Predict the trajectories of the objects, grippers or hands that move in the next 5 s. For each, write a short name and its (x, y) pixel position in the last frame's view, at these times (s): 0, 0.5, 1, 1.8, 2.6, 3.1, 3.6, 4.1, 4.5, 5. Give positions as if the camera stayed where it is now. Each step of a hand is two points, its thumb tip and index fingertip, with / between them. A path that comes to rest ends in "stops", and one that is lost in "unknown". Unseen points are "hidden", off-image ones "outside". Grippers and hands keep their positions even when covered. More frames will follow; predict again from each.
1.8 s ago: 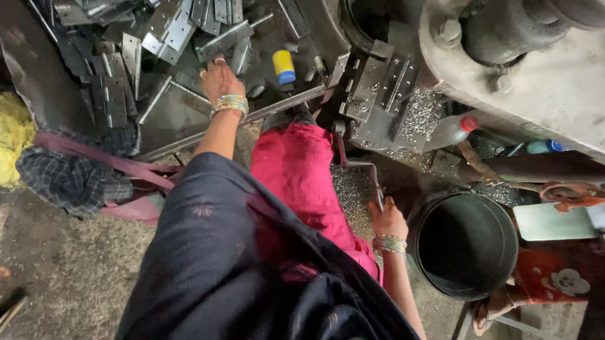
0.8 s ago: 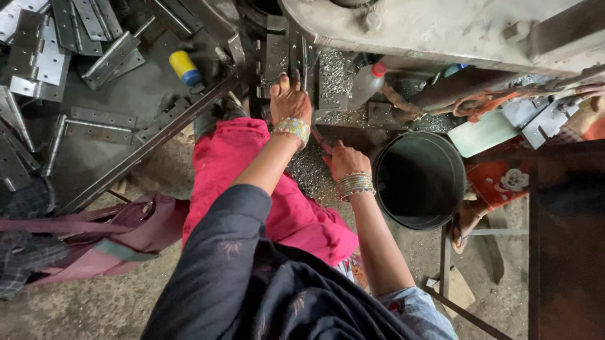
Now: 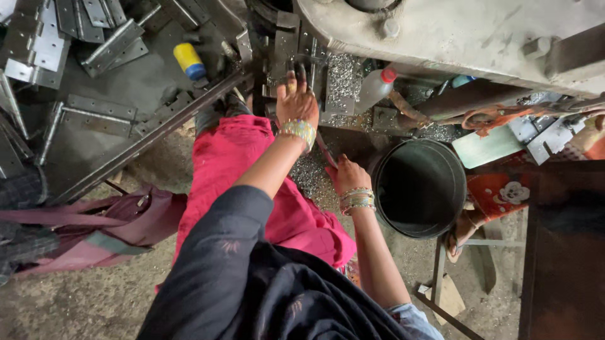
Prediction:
bent metal lever with red handle: (322, 147) (322, 145) (317, 155) (316, 155) (327, 161) (322, 147) (320, 146) (318, 152) (317, 152) (317, 147)
steel hinge: (302, 72) (304, 60) (305, 62) (304, 41) (308, 98) (303, 79) (306, 77) (308, 62) (306, 54) (305, 30)
left hand: (310, 98)/(306, 87) (309, 93)/(300, 87) (313, 84)/(308, 71) (313, 64)/(313, 44) (341, 95)/(337, 88) (309, 107)/(305, 96) (305, 108)/(302, 95) (314, 94)/(307, 85) (315, 82)/(310, 73) (306, 62)/(303, 47)
right hand: (327, 172)/(339, 170) (326, 175)/(339, 177) (322, 177)/(332, 177) (324, 184)/(334, 183) (323, 178)/(337, 167) (330, 167)/(344, 165) (325, 173)/(336, 168) (327, 174)/(336, 172) (322, 175)/(331, 172) (331, 183)/(339, 179)

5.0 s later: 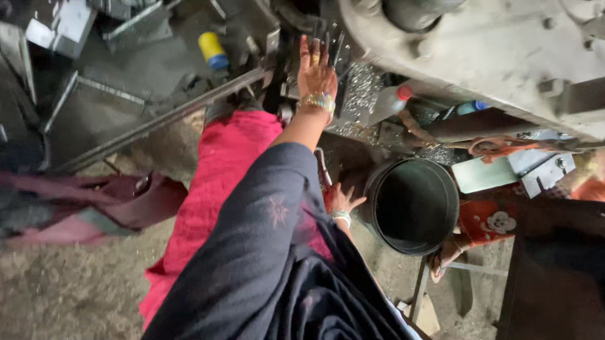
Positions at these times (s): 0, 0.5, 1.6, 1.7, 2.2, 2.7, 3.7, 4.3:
bent metal lever with red handle: (321, 159) (330, 172) (330, 177) (335, 171) (335, 158) (325, 165) (325, 159) (323, 169)
steel hinge: (135, 25) (150, 39) (335, 109) (336, 106) (334, 103) (326, 95) (337, 71) (342, 63)
left hand: (327, 77)/(325, 63) (169, 65)/(144, 32) (332, 135)/(333, 120) (325, 141)/(331, 125) (319, 133)/(319, 124) (320, 117)/(318, 106) (328, 99)/(324, 84) (338, 78)/(338, 60)
right hand: (330, 196)/(339, 194) (338, 209)/(345, 205) (335, 194)/(346, 189) (341, 191)/(350, 186) (346, 185)/(357, 175) (334, 195)/(345, 193) (334, 196)/(343, 189) (330, 206)/(342, 198)

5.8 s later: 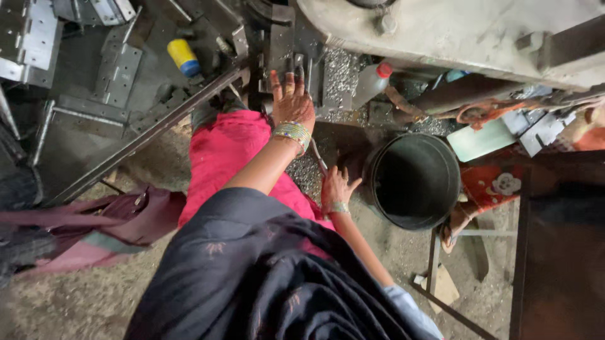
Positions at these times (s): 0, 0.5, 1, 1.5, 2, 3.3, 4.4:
bent metal lever with red handle: (316, 151) (314, 144) (316, 145) (311, 146) (317, 147) (311, 131) (318, 153)
steel hinge: (302, 76) (299, 66) (300, 55) (300, 41) hidden hidden hidden
steel hinge: (117, 73) (117, 73) (117, 73) (117, 73) (117, 73) (242, 127) (288, 83)
left hand: (304, 99)/(300, 88) (302, 98)/(300, 83) (307, 90)/(301, 78) (305, 62)/(300, 47) (290, 67)/(282, 48) (241, 143)/(244, 132) (302, 106)/(296, 98)
right hand: (326, 169)/(334, 166) (327, 175)/(335, 169) (325, 174)/(334, 170) (327, 177)/(335, 171) (329, 182)/(330, 172) (255, 161)/(259, 128) (332, 178)/(339, 167)

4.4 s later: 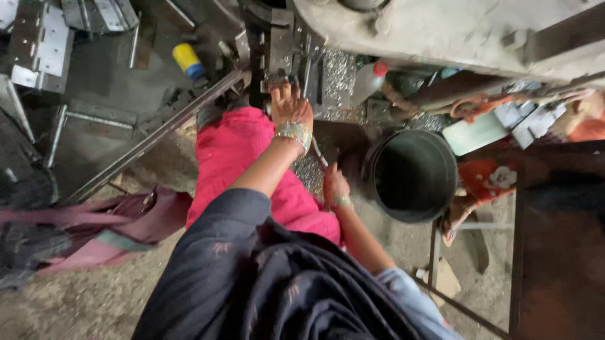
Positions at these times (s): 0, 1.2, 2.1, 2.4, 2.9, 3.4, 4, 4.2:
steel hinge: (286, 83) (301, 69) (300, 56) (304, 59) (301, 106) (322, 84) (304, 90) (299, 89)
left hand: (300, 104)/(294, 97) (304, 81)/(299, 67) (301, 73)/(298, 64) (300, 71)/(300, 54) (298, 124)/(298, 116) (326, 111)/(326, 101) (309, 108)/(306, 92) (299, 117)/(298, 111)
right hand: (330, 175)/(337, 164) (326, 177)/(330, 173) (330, 178)/(334, 175) (326, 192)/(324, 171) (333, 162)/(337, 161) stops

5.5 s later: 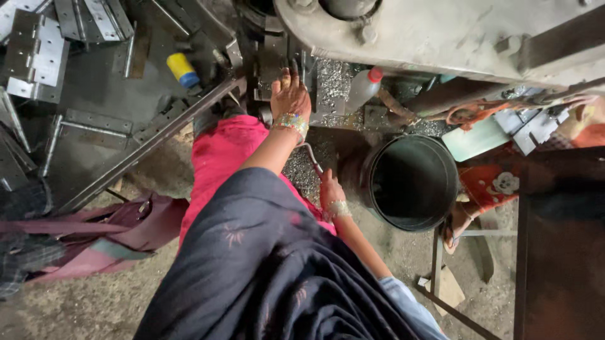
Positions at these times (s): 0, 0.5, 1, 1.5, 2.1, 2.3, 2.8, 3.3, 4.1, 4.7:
bent metal lever with red handle: (311, 154) (313, 143) (311, 149) (316, 148) (321, 142) (316, 145) (321, 143) (315, 144) stops
steel hinge: (301, 72) (297, 50) hidden hidden hidden hidden hidden hidden hidden hidden
steel hinge: (136, 50) (136, 50) (136, 50) (136, 50) (150, 82) (167, 88) (301, 84) (295, 77) (299, 63) (307, 95)
left hand: (304, 92)/(300, 82) (296, 68)/(295, 50) (298, 86)/(295, 83) (163, 79)/(147, 69) (148, 93)/(128, 78) (184, 102)/(183, 91) (304, 111)/(303, 101) (300, 106)/(294, 94) (302, 79)/(295, 71) (291, 121)/(294, 101)

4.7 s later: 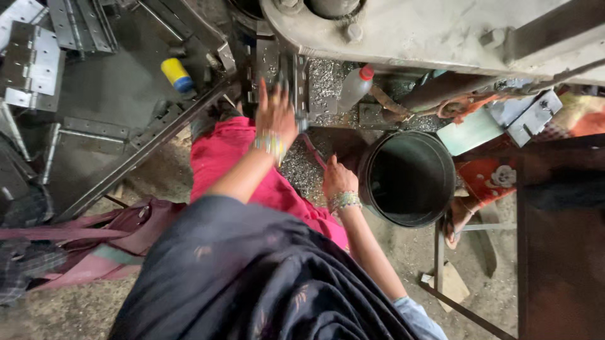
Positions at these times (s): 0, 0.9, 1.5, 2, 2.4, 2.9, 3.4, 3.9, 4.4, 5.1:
bent metal lever with red handle: (311, 146) (318, 150) (317, 153) (313, 156) (311, 161) (321, 159) (328, 156) (318, 152) (311, 143) (312, 150)
steel hinge: (300, 94) (300, 92) (297, 76) (300, 73) (292, 62) hidden hidden hidden hidden hidden
steel hinge: hidden hidden hidden hidden hidden hidden (144, 84) (143, 103) stops
left hand: (286, 122)/(288, 102) (301, 115)/(296, 103) (304, 105)/(295, 96) (307, 89)/(301, 72) (302, 76)/(298, 63) (184, 69)/(175, 54) (148, 94)/(149, 95) (133, 121)/(128, 107) (128, 71)/(125, 66) (152, 113)/(133, 93)
right hand: (330, 174)/(334, 166) (336, 172)/(339, 167) (330, 182)/(336, 175) (327, 184)/(335, 175) (327, 187)/(333, 174) (333, 194)/(340, 189) (340, 190)/(349, 182) (333, 184)/(342, 179) (326, 180)/(334, 173) (326, 179)/(335, 174)

